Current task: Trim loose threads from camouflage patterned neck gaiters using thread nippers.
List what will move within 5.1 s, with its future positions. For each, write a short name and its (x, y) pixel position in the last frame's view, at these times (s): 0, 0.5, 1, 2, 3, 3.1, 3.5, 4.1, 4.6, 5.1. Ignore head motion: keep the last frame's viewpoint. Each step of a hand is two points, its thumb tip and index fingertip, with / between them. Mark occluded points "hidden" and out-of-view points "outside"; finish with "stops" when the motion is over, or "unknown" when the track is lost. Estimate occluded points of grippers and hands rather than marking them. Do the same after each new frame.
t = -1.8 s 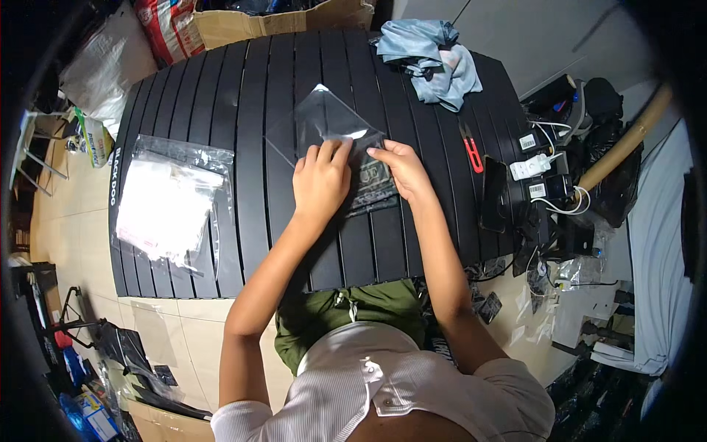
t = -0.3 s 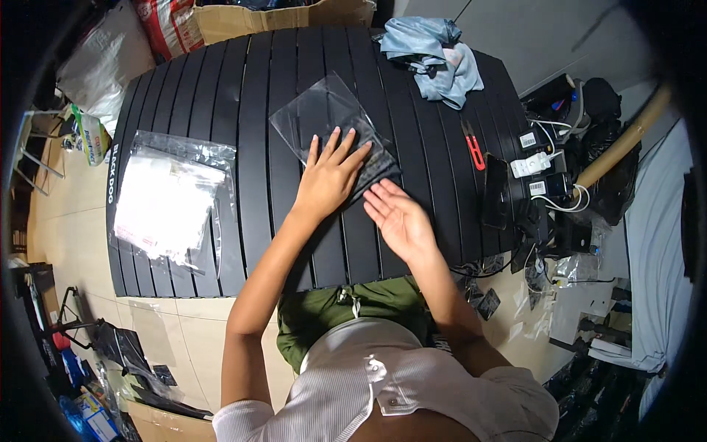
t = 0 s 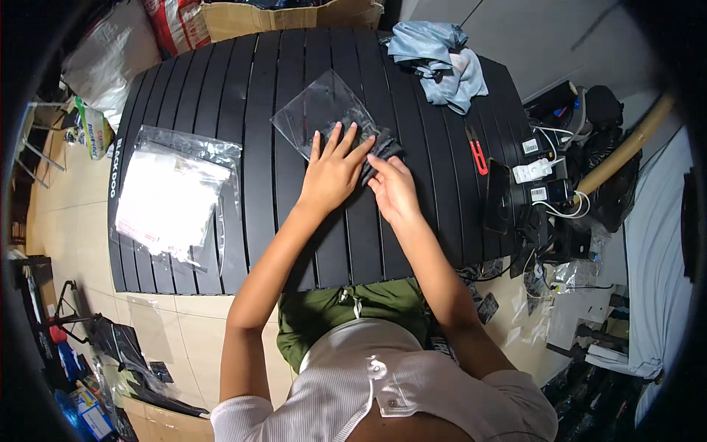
folded camouflage POLICE neck gaiter: (360, 146) (353, 137) (372, 160) (372, 207) (363, 210) (362, 211) (390, 242) (373, 219) (368, 234) (357, 252)
clear plastic packaging bag: (334, 127) (337, 131) (372, 160) (370, 207) (366, 214) (365, 216) (392, 248) (372, 211) (369, 225) (351, 251)
left hand: (362, 161)/(370, 138) (367, 160)/(372, 138) (404, 212)/(422, 186) (347, 213)/(335, 179) (335, 219)/(352, 206) (331, 220)/(348, 205) (343, 230)/(358, 210) (339, 229)/(317, 200) (360, 197)/(352, 188) (314, 286)/(319, 281)
right hand: (372, 158)/(375, 153) (380, 155)/(373, 143) (408, 179)/(387, 165) (397, 228)/(381, 197) (421, 257)/(400, 227) (425, 263)/(405, 235) (415, 247)/(416, 231) (415, 214)/(413, 196) (388, 197)/(387, 188) (401, 247)/(412, 228)

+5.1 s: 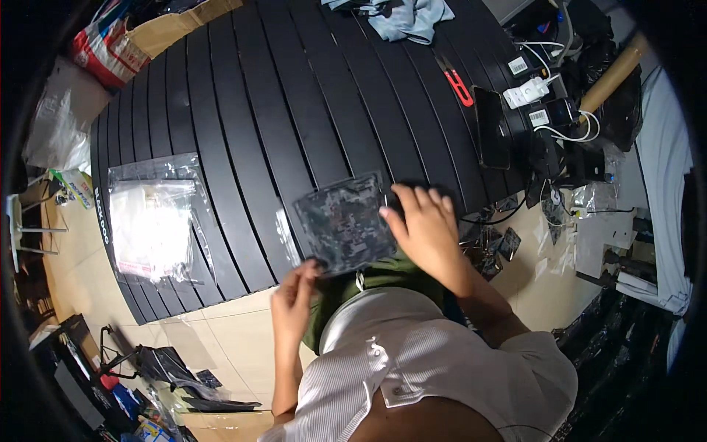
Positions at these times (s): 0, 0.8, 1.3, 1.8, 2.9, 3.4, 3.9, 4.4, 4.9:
folded camouflage POLICE neck gaiter: (344, 224) (360, 212) (360, 209) (361, 204) (360, 201) (358, 205) (357, 206) (353, 213) (362, 222)
clear plastic packaging bag: (337, 225) (359, 218) (358, 216) (358, 212) (356, 211) (355, 213) (353, 213) (343, 214) (350, 224)
left hand: (308, 270)/(314, 263) (359, 290)/(368, 261) (379, 243)/(366, 209) (372, 220)/(344, 184) (379, 216)/(369, 177) (372, 238)/(366, 207) (362, 252)/(360, 222) (282, 235)/(272, 224) (323, 269)/(339, 271)
right hand: (390, 210)/(398, 185) (377, 258)/(363, 243) (380, 249)/(373, 240) (380, 250)/(371, 241) (376, 246)/(371, 238) (383, 199)/(372, 170) (360, 174)/(345, 157) (386, 161)/(382, 139) (331, 197)/(328, 187)

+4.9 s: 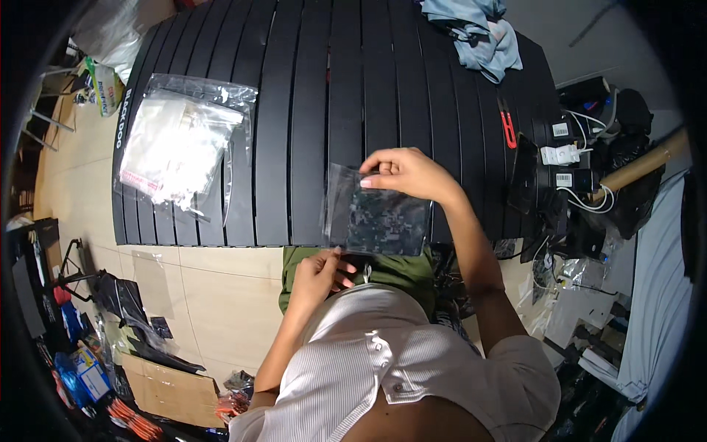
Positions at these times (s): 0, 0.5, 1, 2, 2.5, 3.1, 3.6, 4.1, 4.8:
folded camouflage POLICE neck gaiter: (389, 214) (396, 206) (398, 183) (392, 195) (394, 196) (390, 185) (390, 185) (387, 188) (398, 177)
clear plastic packaging bag: (379, 212) (389, 196) (398, 171) (392, 186) (394, 186) (386, 176) (386, 176) (383, 177) (395, 168)
left hand: (336, 248)/(347, 255) (353, 204)/(350, 184) (362, 156)/(369, 142) (352, 148)/(355, 145) (354, 156)/(357, 145) (340, 155)/(324, 129) (269, 287)/(261, 269) (244, 287)/(227, 271) (339, 147)/(333, 140)
right hand: (371, 181)/(369, 171) (441, 175)/(436, 170) (448, 164)/(440, 148) (387, 150)/(386, 139) (369, 147)/(369, 143) (517, 125)/(519, 124) (417, 128)/(416, 120) (408, 125)/(407, 128) (431, 124)/(429, 125)

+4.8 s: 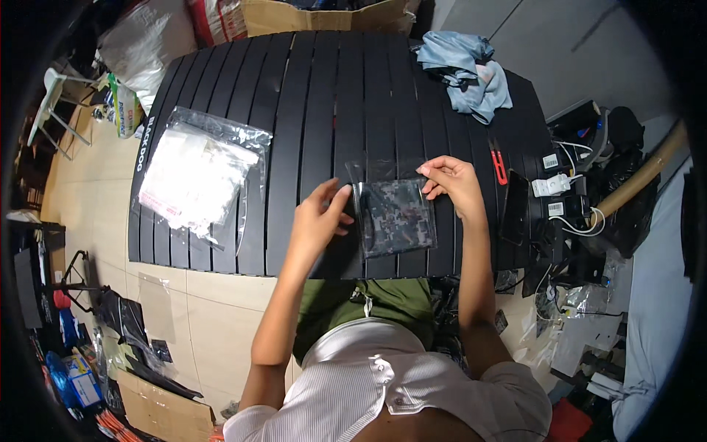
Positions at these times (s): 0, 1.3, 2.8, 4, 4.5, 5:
folded camouflage POLICE neck gaiter: (395, 217) (422, 222) (393, 218) stops
clear plastic packaging bag: (392, 208) (425, 214) (394, 209) (395, 214) (394, 213) (397, 218)
left hand: (343, 189)/(338, 183) (384, 189)/(387, 177) (392, 214)/(388, 186) (356, 169)/(354, 171) (354, 166)/(355, 169) (355, 178)/(356, 178)
right hand: (425, 167)/(423, 168) (481, 188)/(474, 187) (409, 214)/(412, 186) (431, 174)/(431, 176) (433, 174)/(432, 174) (435, 185)/(431, 180)

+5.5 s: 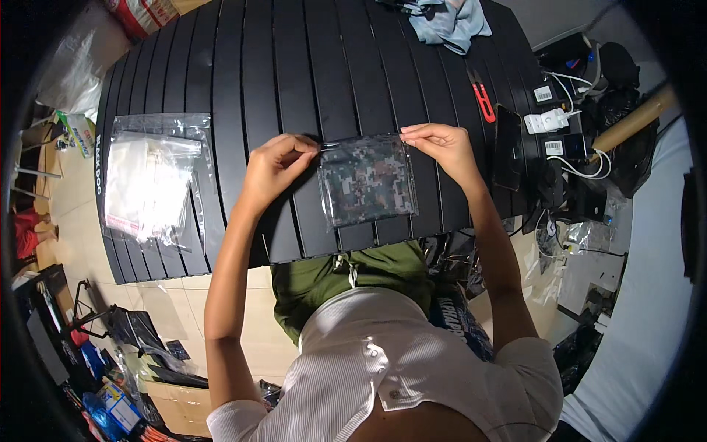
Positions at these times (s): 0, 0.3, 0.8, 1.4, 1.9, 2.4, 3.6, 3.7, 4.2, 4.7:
folded camouflage POLICE neck gaiter: (368, 181) (370, 183) (374, 185) (375, 183) (370, 188) (378, 167) (370, 164) (374, 162) (370, 167) (409, 186)
clear plastic packaging bag: (368, 180) (370, 182) (374, 184) (375, 183) (370, 188) (378, 167) (370, 164) (374, 162) (370, 167) (409, 186)
left hand: (310, 153)/(310, 150) (312, 165)/(314, 159) (313, 176)/(317, 171) (303, 190)/(309, 179) (330, 173)/(321, 147) (310, 248)/(327, 220) (365, 167)/(356, 133) (365, 166)/(357, 131) (336, 163)/(316, 144) (356, 159)/(354, 137)
right hand: (415, 140)/(408, 135) (415, 148)/(410, 141) (416, 155)/(410, 147) (431, 157)/(419, 144) (405, 170)/(402, 142) (457, 212)/(449, 192) (383, 170)/(388, 130) (403, 154)/(418, 119) (413, 164)/(416, 161) (428, 188)/(437, 171)

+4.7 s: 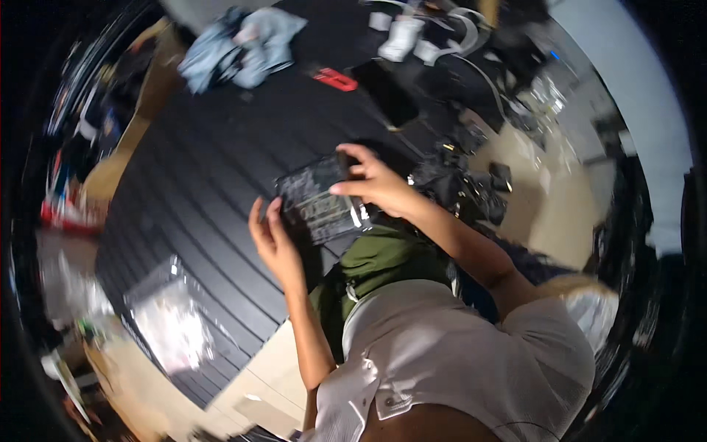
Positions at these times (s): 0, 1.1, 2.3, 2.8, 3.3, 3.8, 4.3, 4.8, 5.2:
light blue inside-out neck gaiter: (213, 53) (213, 53) (206, 52) (231, 30) (225, 2) (270, 206) (272, 210) (277, 219) (294, 228)
left hand: (270, 215)/(260, 201) (374, 167)/(380, 163) (297, 158)/(304, 150) (298, 156)/(304, 147) (249, 173)/(176, 197) (200, 272)/(194, 263) (255, 296)/(222, 287) (206, 266)/(198, 264) (198, 274)/(210, 284)
right hand: (335, 188)/(336, 168) (509, 160)/(512, 157) outside outside unknown

